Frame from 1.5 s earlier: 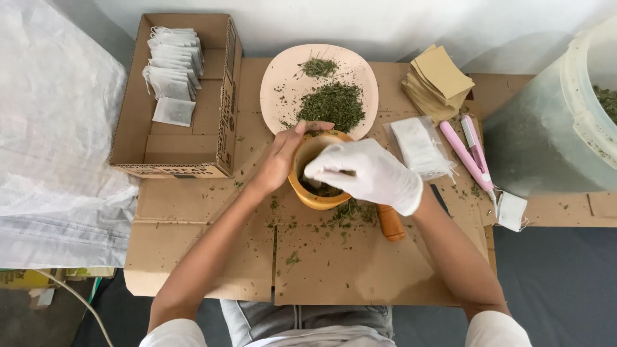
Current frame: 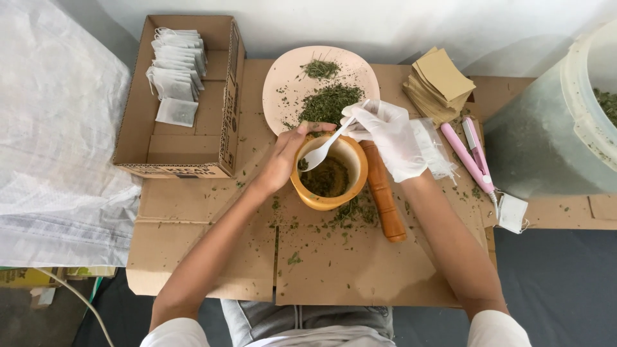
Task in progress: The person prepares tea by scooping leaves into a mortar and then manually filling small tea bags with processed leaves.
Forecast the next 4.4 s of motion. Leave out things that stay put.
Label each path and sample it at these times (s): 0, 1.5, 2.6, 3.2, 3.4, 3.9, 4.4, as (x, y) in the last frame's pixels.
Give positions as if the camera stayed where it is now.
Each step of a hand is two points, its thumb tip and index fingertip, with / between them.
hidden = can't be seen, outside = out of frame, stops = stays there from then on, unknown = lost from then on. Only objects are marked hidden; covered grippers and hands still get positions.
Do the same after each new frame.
white plastic spoon: (329, 143) (370, 118) hidden (321, 156) (339, 163) (323, 169) (316, 156)
right hand: (349, 108)/(346, 114) (407, 92)/(392, 93) (310, 173)/(311, 177) (329, 132)/(326, 134) (326, 140)/(330, 147) (317, 143)/(318, 148) (326, 135)/(319, 139)

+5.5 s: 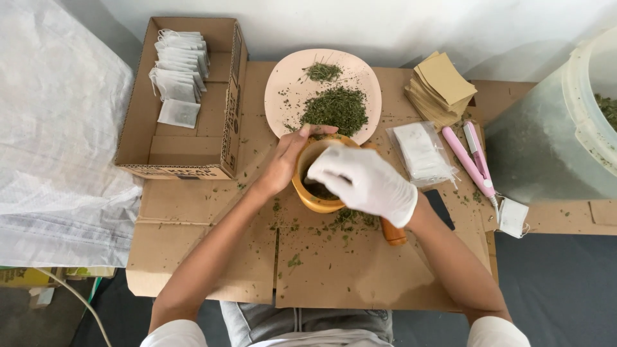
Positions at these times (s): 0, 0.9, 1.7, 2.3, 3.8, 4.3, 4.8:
white plastic spoon: hidden (320, 168) (325, 175) (330, 181) (386, 96) (352, 169) (343, 174)
right hand: (318, 170)/(313, 178) (334, 177)/(320, 177) (330, 177)/(322, 180) (321, 163)/(321, 164) (412, 79)/(407, 74) (353, 120)/(358, 108) (351, 153)/(356, 140)

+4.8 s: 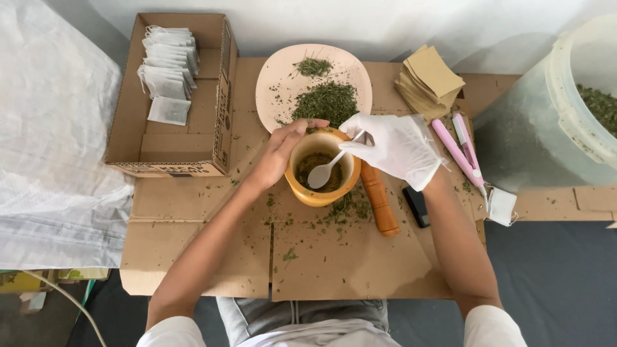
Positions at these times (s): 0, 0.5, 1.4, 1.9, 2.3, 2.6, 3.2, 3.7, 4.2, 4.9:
white plastic spoon: (335, 161) (218, 179) stops
wooden pestle: (377, 191) (377, 191) (420, 122) (332, 141) (342, 155) (357, 116) (351, 121) (316, 148) (307, 136) (182, 182)
left hand: (300, 124)/(328, 124) (302, 147)/(328, 125) (301, 144)/(330, 124) (303, 144)/(327, 130) (300, 145)/(328, 127) (298, 145)/(325, 127) (299, 147)/(326, 127) (311, 139)/(329, 132) (307, 142)/(328, 131) (246, 127)/(323, 112)
right hand: (343, 146)/(347, 133) (373, 156)/(390, 151) (360, 142)/(392, 93) (318, 160)/(317, 127) (320, 173)/(322, 129) (350, 122)/(350, 98) (319, 138)/(341, 101) (307, 172)/(314, 148) (310, 155)/(322, 121) (343, 149)/(353, 154)

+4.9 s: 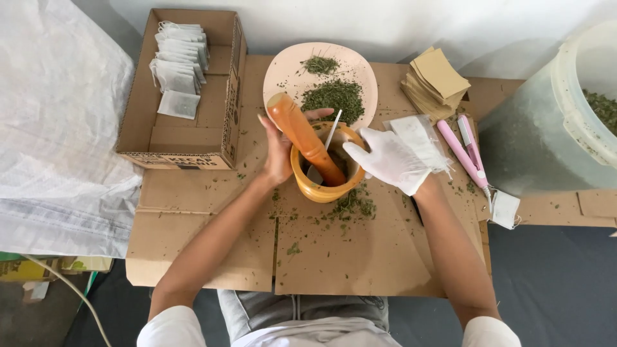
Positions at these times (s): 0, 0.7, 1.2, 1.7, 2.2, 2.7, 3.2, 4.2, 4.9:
yellow-orange mortar: (327, 164) (276, 179) (230, 194) (225, 185) stops
pale pink plate: (320, 92) (320, 92) (320, 92) (321, 92) (327, 101) (334, 142) stops
left hand: (256, 119)/(332, 108) (210, 157)/(271, 135) (142, 196)/(221, 171) (138, 215)/(156, 158) (222, 212)/(156, 196) (336, 171)/(357, 148) (323, 157)/(337, 139) (337, 157)/(337, 142) (333, 125)/(332, 118)
right hand: (350, 145)/(359, 151) (307, 152)/(304, 153) (281, 202)/(268, 182) (318, 149)/(321, 131) (331, 149)/(333, 148) (351, 185)/(351, 181) (365, 148)/(350, 147) (343, 182)/(354, 183) (346, 119)/(345, 115)

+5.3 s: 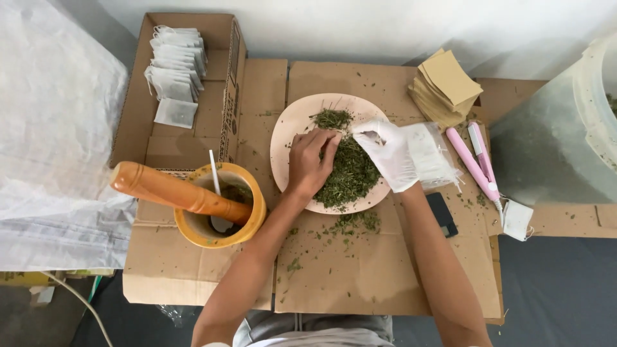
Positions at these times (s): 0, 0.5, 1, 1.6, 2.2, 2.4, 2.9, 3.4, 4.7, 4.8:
left hand: (337, 135)/(338, 135) (323, 123)/(322, 125) (319, 129)/(326, 119) (321, 157)/(330, 143) (321, 147)/(323, 148) (322, 134)/(324, 133) (317, 112)/(316, 100) (348, 173)/(339, 147) (326, 158)/(330, 148) (327, 158)/(330, 148)
right hand: (350, 135)/(351, 129) (357, 129)/(362, 120) (362, 137)/(366, 124) (354, 146)/(357, 142) (349, 144)/(357, 129) (353, 140)/(360, 124) (351, 144)/(359, 128) (344, 155)/(338, 145) (343, 149)/(341, 134) (343, 148)/(344, 141)

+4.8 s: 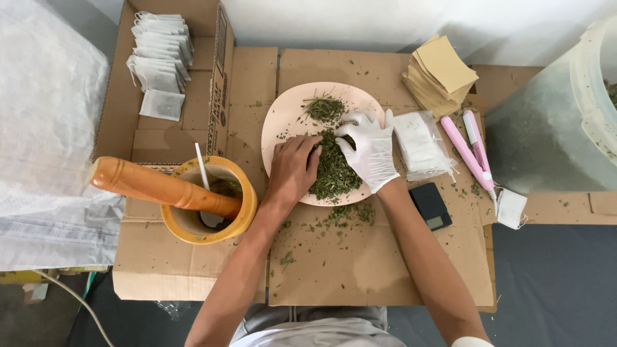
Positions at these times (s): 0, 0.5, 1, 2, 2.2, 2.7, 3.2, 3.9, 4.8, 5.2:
left hand: (318, 150)/(321, 139) (322, 139)/(321, 127) (318, 137)/(321, 137) (318, 136)/(320, 133) (311, 136)/(316, 133) (314, 139)/(319, 134) (316, 151)/(323, 144) (302, 146)/(318, 128) (309, 147)/(316, 137) (308, 145)/(314, 137)
right hand: (335, 139)/(336, 132) (337, 136)/(341, 135) (354, 130)/(341, 125) (336, 103)/(339, 102) (333, 100)/(336, 91) (327, 154)/(327, 145) (339, 168)/(340, 152) (329, 158)/(332, 157) (343, 163)/(341, 148) (337, 158)/(334, 144)

